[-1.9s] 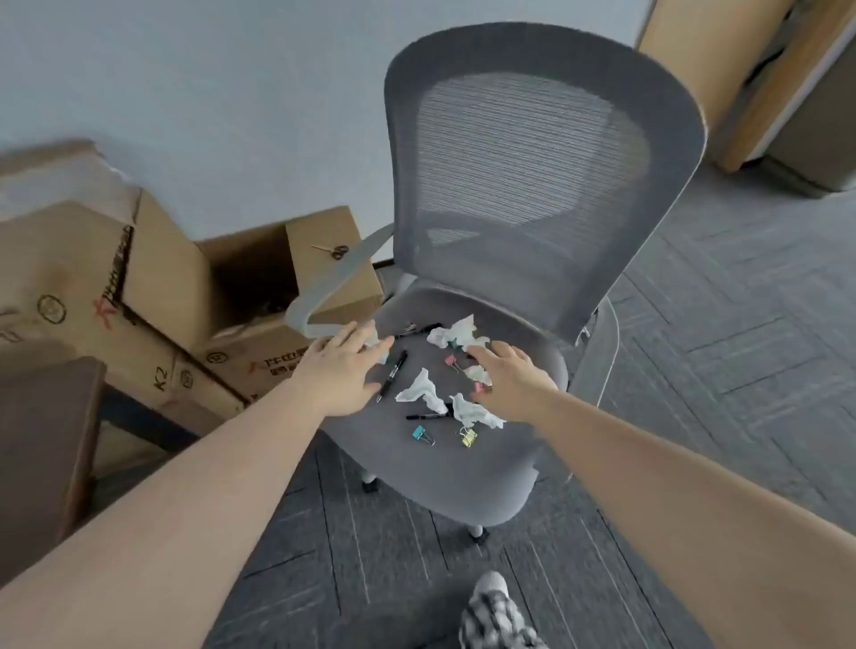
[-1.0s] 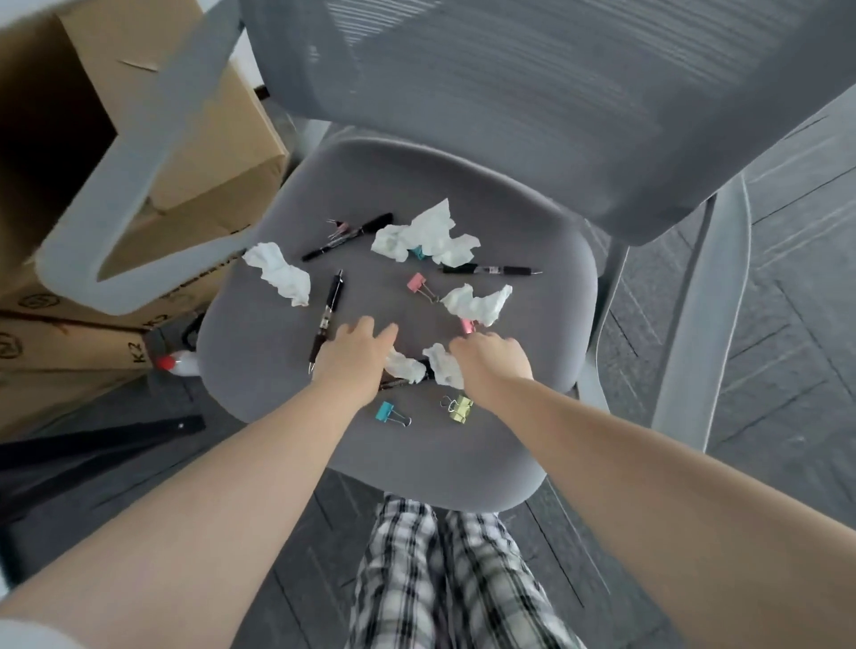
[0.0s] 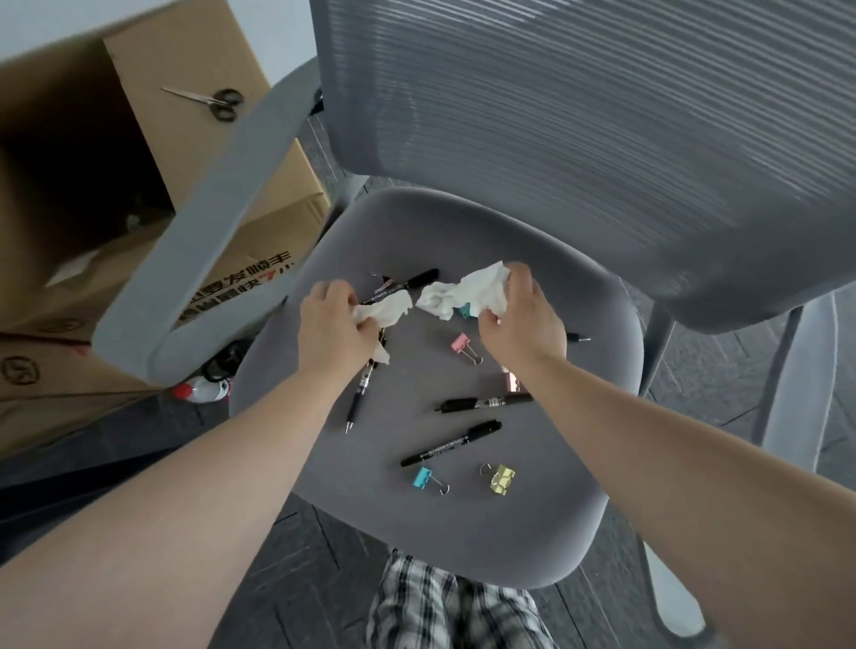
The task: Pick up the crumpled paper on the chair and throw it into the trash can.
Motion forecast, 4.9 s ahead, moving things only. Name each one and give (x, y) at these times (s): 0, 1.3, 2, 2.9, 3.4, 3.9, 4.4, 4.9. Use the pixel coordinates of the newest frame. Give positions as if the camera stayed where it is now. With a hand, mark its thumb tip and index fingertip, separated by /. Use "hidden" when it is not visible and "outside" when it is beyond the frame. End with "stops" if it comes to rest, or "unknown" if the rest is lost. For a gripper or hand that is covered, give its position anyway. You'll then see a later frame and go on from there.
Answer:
crumpled white paper: (385, 309) (392, 348) outside outside outside outside hidden hidden
crumpled white paper: (379, 352) (378, 412) outside outside outside outside hidden hidden
large crumpled white paper: (471, 292) (470, 321) outside outside outside outside outside hidden
left hand: (356, 318)/(348, 305) (353, 380)/(345, 351) outside outside outside outside outside outside
right hand: (490, 309)/(506, 272) (494, 348)/(485, 341) outside outside outside outside outside outside

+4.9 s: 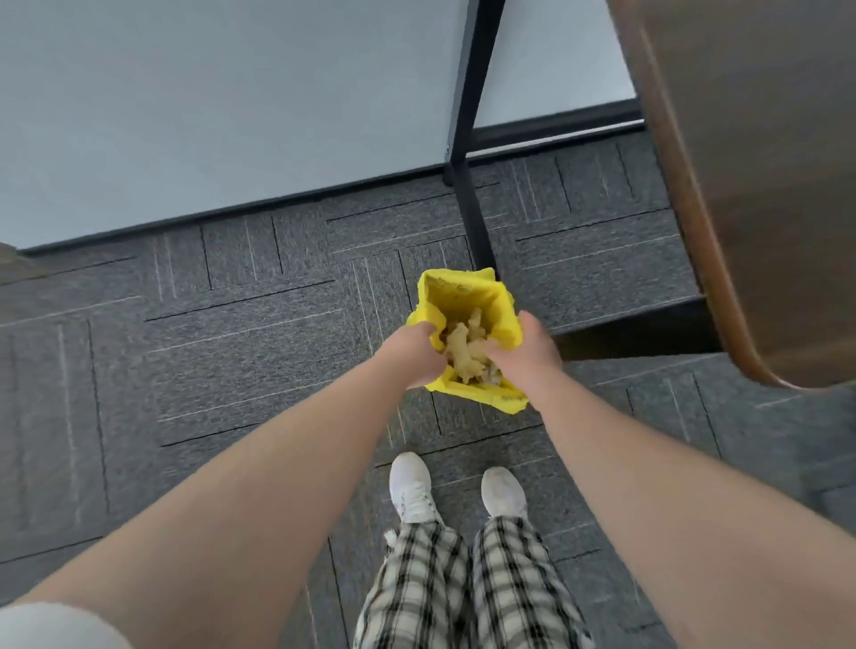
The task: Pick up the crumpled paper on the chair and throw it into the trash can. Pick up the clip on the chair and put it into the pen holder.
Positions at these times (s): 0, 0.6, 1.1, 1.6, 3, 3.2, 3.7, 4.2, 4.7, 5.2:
left hand: (442, 351)/(432, 322) (691, 564)/(651, 503) outside outside outside outside outside outside outside outside
right hand: (477, 334)/(513, 314) (790, 602)/(800, 522) outside outside outside outside outside outside outside outside

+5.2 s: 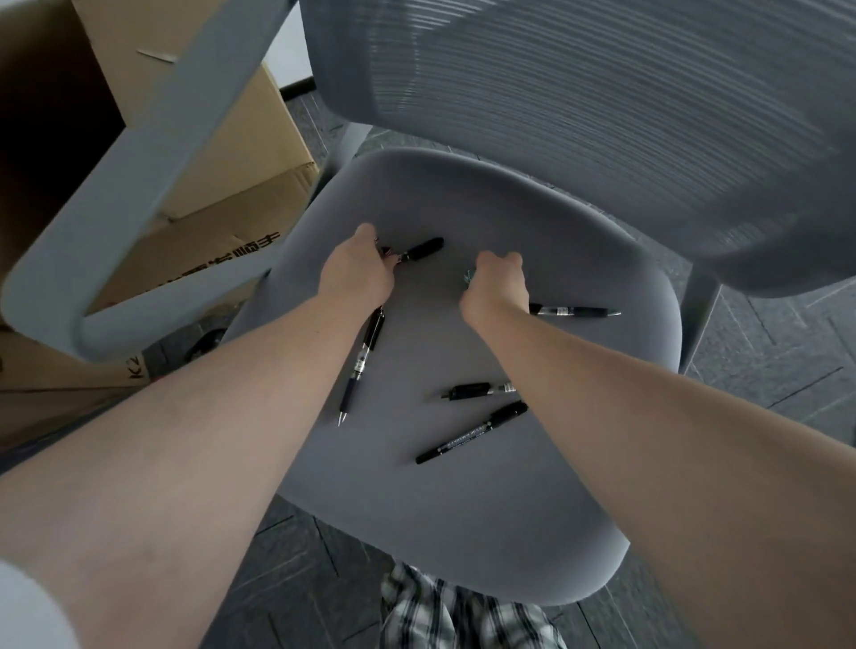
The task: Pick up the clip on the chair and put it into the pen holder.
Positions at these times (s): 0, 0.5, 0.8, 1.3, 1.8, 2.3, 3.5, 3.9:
teal binder clip: (469, 278) (477, 278) (431, 288) outside hidden hidden hidden hidden
small pink binder clip: (385, 252) (362, 252) (305, 293) outside hidden hidden hidden hidden
left hand: (389, 252)/(371, 246) (368, 248)/(350, 259) (315, 294)/(297, 299) outside unknown
right hand: (484, 293)/(484, 273) (491, 288)/(485, 269) (447, 297)/(426, 276) outside unknown

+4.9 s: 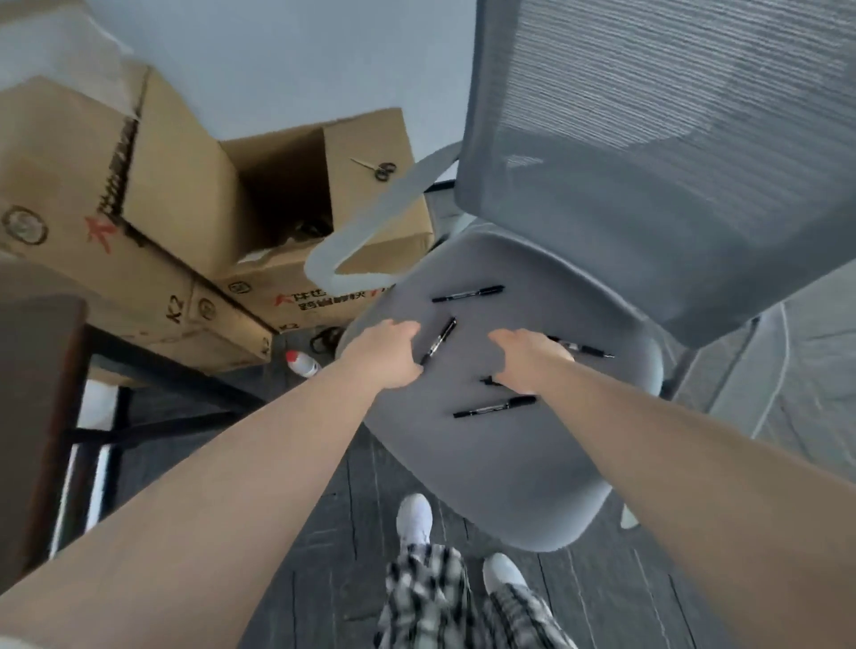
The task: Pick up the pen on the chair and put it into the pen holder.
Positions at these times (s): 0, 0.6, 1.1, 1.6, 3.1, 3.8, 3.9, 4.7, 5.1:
black click pen: (437, 343) (450, 328) (483, 307) (485, 300) outside hidden outside outside outside
black marker pen: (468, 293) (468, 293) (468, 293) (487, 295) outside outside outside outside outside
black marker pen: (495, 407) (495, 407) (499, 346) (545, 329) (65, 416) hidden hidden outside outside
black click pen: (495, 381) (525, 387) (564, 384) (554, 339) (123, 397) outside outside outside hidden
black click pen: (578, 347) (578, 347) (578, 347) (570, 354) (147, 395) outside outside outside hidden
left hand: (420, 368)/(411, 336) (440, 357)/(439, 330) (469, 318)/(469, 311) (474, 311)/(474, 295) outside outside outside outside outside
right hand: (502, 371)/(495, 342) (518, 410)/(498, 376) (529, 376)/(517, 352) (571, 361)/(569, 344) (154, 411)/(161, 411) outside outside outside outside

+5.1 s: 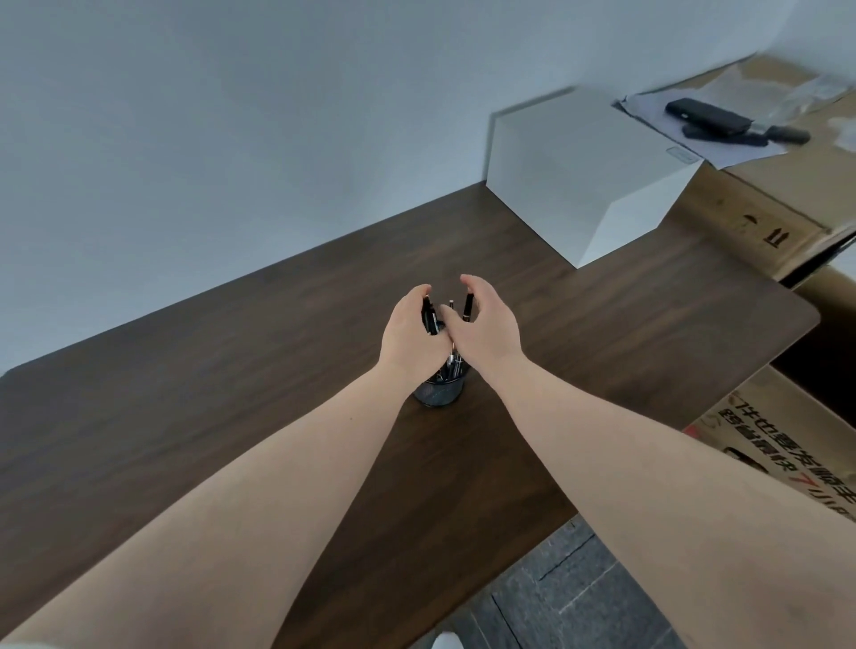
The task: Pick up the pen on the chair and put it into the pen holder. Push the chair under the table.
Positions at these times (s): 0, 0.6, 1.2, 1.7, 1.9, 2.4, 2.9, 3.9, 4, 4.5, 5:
left hand: (448, 324)/(427, 285) (551, 439)/(510, 367) outside outside outside outside outside outside outside outside outside
right hand: (445, 302)/(463, 272) (599, 421)/(617, 356) outside outside outside outside outside outside outside outside outside

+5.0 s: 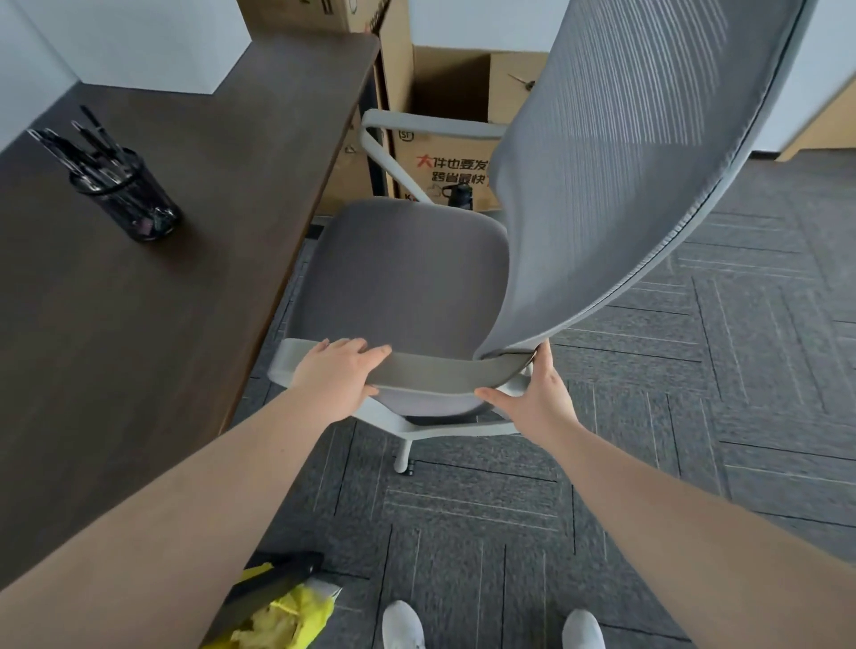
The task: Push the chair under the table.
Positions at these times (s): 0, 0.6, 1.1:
right hand: (478, 388)/(533, 327) (464, 385)/(524, 322) (499, 389)/(525, 329)

